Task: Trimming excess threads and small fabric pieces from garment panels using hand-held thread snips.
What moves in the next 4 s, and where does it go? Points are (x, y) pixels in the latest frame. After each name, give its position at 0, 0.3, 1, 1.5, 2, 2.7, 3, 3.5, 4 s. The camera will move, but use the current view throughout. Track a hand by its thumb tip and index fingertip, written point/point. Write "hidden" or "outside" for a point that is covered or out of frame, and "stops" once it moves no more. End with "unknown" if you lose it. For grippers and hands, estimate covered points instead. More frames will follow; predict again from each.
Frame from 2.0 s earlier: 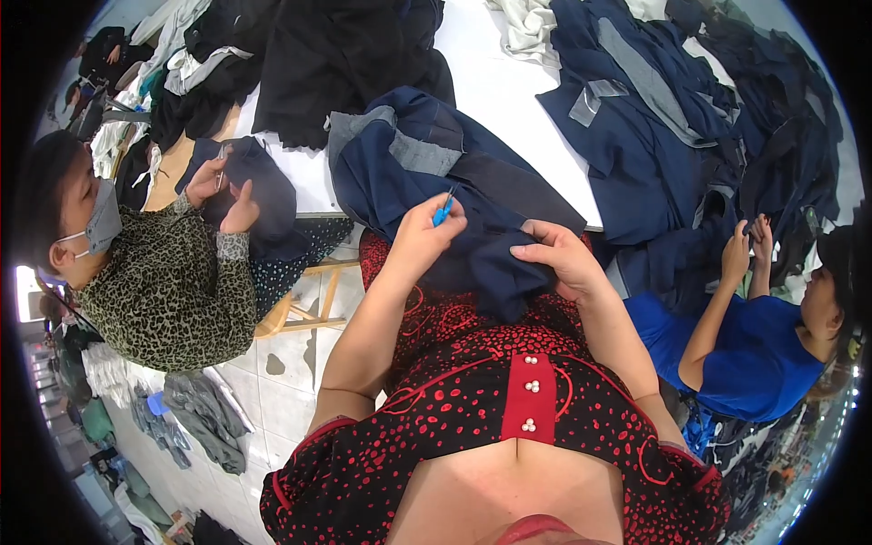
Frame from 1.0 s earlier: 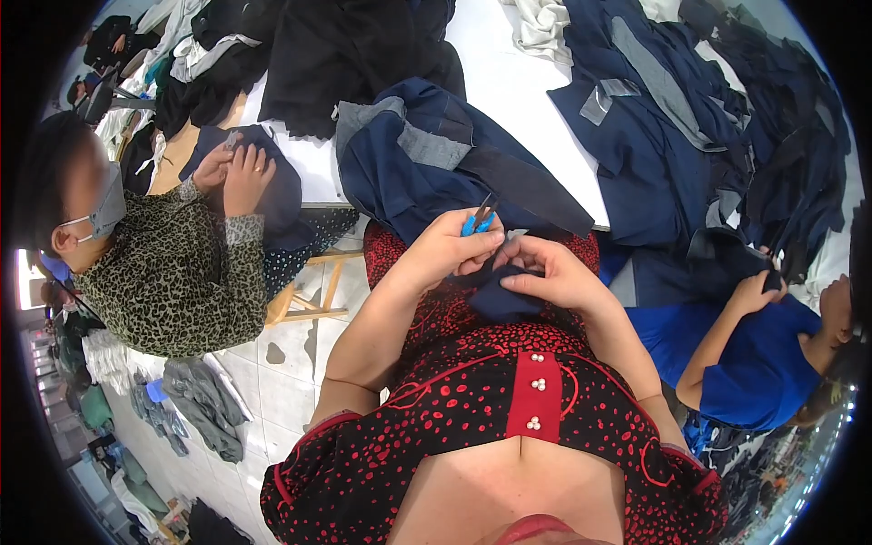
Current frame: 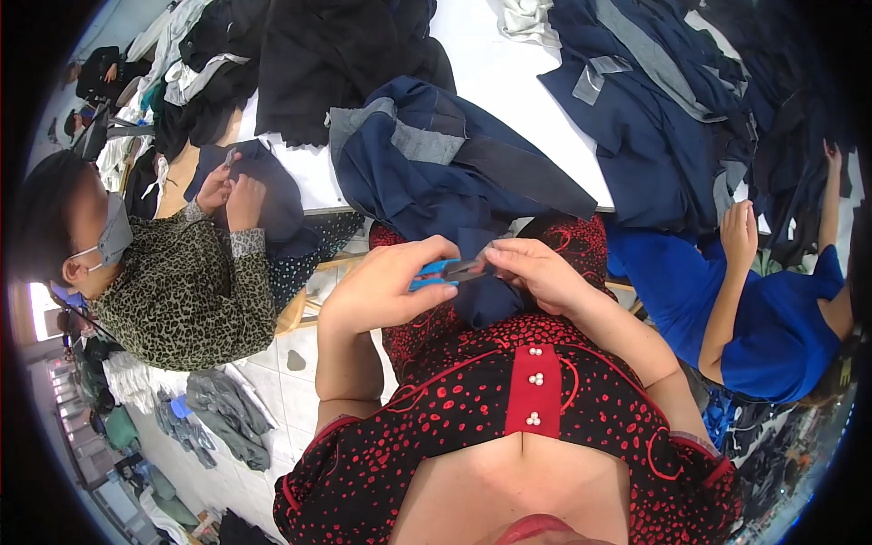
blue thread snips: (441, 272) (445, 277) (459, 275) (466, 271) (451, 222) (449, 220) (459, 214) (474, 204) (463, 197)
navy garment panel: (443, 177) (439, 180) (438, 179) (443, 177) (445, 166) (464, 171) (462, 169) (459, 161) (457, 162)
left hand: (450, 291)/(450, 255) (449, 294)/(442, 265) (465, 287)/(458, 266) (483, 297)/(474, 277) (484, 231)/(478, 216) (477, 224)/(477, 218) (491, 223)/(492, 215) (502, 215)/(503, 212) (494, 206)/(497, 198)
right hand: (490, 247)/(476, 273) (482, 251)/(467, 275) (482, 255)/(472, 278) (492, 243)/(485, 269) (513, 268)/(514, 227) (543, 214)/(521, 203) (550, 200)/(527, 199) (555, 200)/(535, 198) (526, 231)/(523, 232)

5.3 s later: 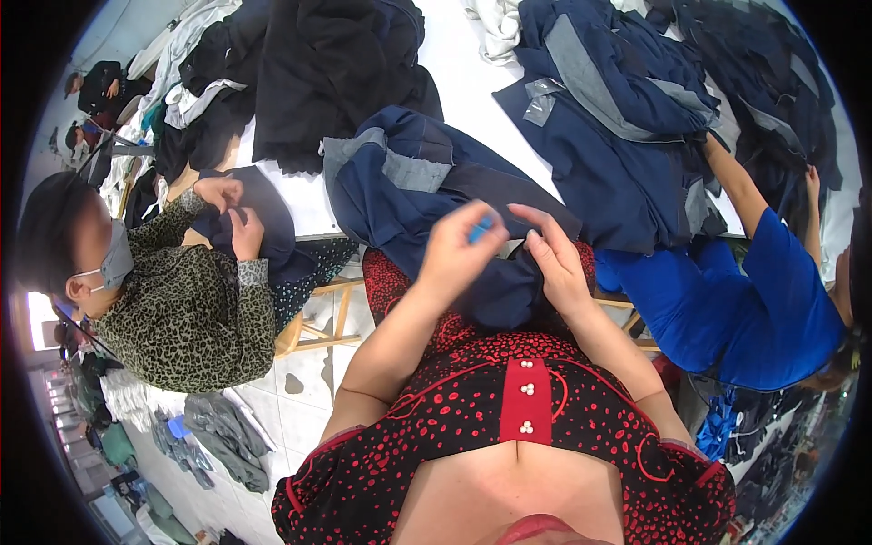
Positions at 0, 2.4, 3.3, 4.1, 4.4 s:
blue thread snips: (480, 229) (286, 272) (282, 237) (506, 277) (503, 260)
navy garment panel: (439, 193) (521, 213) (448, 203) (491, 184) (485, 181)
left hand: (497, 231)/(490, 231) (311, 301)/(330, 296) (282, 216)/(284, 207) (493, 281)/(520, 262) (496, 272)/(501, 266)
right hand: (535, 235)/(522, 206) (628, 100)/(651, 78) (619, 186)/(607, 180) (572, 74)/(595, 58) (572, 164)/(555, 137)

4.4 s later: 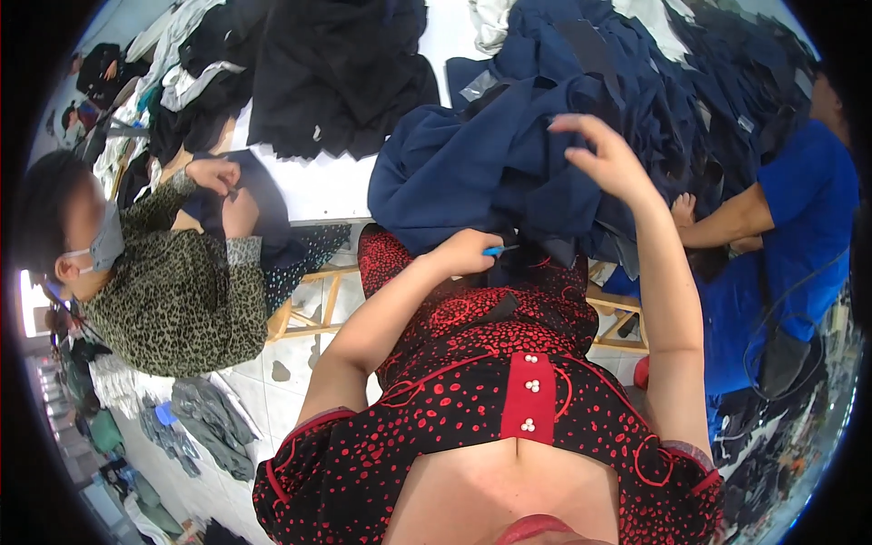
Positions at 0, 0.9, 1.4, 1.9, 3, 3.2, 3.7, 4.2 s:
blue thread snips: (497, 251) (238, 212) (449, 201) (469, 213) (494, 239) (494, 238) (514, 267) (514, 269)
navy garment panel: (484, 170) (426, 238) (533, 212) (538, 214) (541, 215) (542, 213) (542, 203) (538, 202)
left hand: (490, 262)/(495, 257) (233, 216)/(267, 229) (464, 204)/(459, 218) (489, 220)/(485, 233) (514, 263)/(514, 256) (513, 261)/(514, 253) (518, 286)/(519, 245) (518, 284)/(519, 246)
right hand: (573, 158)/(557, 130) (465, 248)/(440, 218) (612, 271)/(616, 248) (547, 275)/(547, 267) (549, 282)/(549, 272) (545, 280)/(543, 274) (548, 258)/(545, 248) (547, 256)/(544, 247)

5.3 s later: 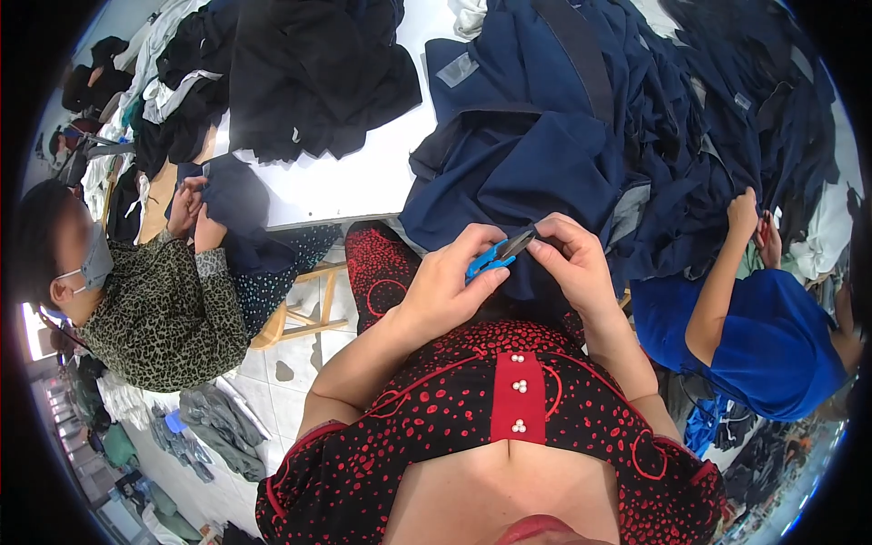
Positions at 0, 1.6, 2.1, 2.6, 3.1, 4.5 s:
blue thread snips: (496, 256) (500, 260) (500, 256) (499, 270) (501, 267) (482, 234)
left hand: (503, 271)/(499, 240) (506, 277)/(500, 243) (505, 268)/(504, 246) (503, 288)/(500, 254) (510, 284)/(503, 252) (485, 259)/(489, 226)
right hand: (530, 249)/(531, 244) (531, 252)/(533, 243) (533, 252)/(532, 246) (541, 256)/(540, 247) (538, 257)/(537, 247) (536, 274)/(537, 268)

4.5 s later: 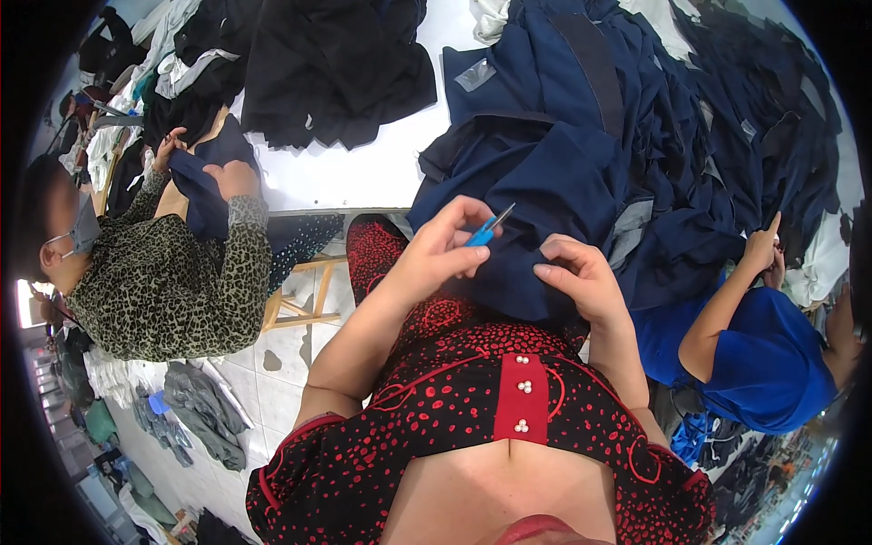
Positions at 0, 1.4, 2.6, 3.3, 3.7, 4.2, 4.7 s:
blue thread snips: (486, 229) (547, 291) (512, 205) (499, 208) (523, 259) (526, 263) (531, 265)
navy garment panel: (525, 198) (537, 195) stops
left hand: (488, 254)/(494, 222) (543, 299)/(569, 270) (536, 228)/(532, 222) (514, 228)/(517, 189) (530, 275)/(530, 237) (531, 278)/(533, 242) (537, 282)/(538, 241)
right hand: (538, 275)/(540, 268) (581, 235)/(562, 217) (554, 275)/(554, 234) (551, 260)/(553, 252) (554, 258)/(562, 253) (555, 263)/(559, 253) (560, 265)/(564, 255)

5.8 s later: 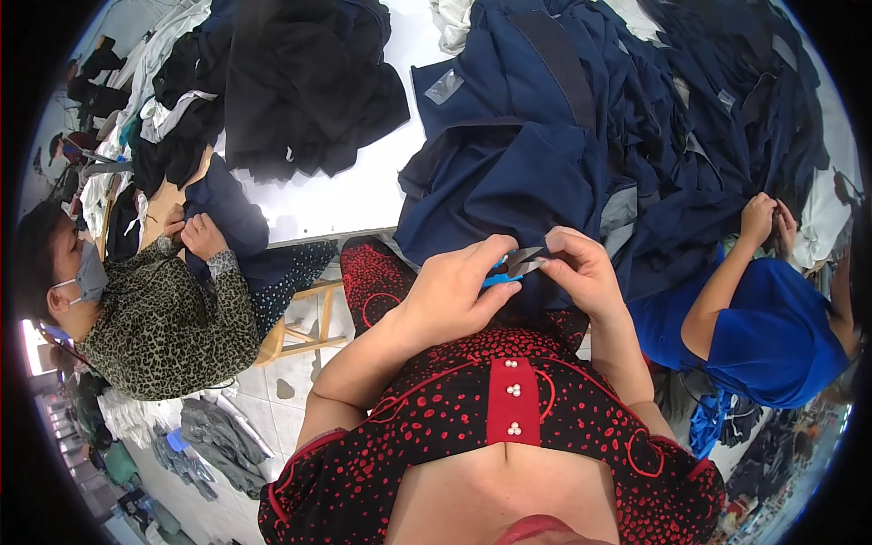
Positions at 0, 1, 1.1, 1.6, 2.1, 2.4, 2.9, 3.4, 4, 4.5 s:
blue thread snips: (507, 268) (500, 274) (500, 273) (502, 274) (507, 273) (506, 272) (503, 271) (504, 259) (492, 246) (454, 253)
left hand: (514, 288)/(513, 253) (508, 294)/(503, 260) (508, 294)/(503, 260) (510, 293)/(504, 259) (515, 288)/(510, 254) (516, 289)/(513, 264) (514, 288)/(509, 263) (520, 267)/(509, 245) (511, 260)/(495, 237) (481, 266)/(480, 256)

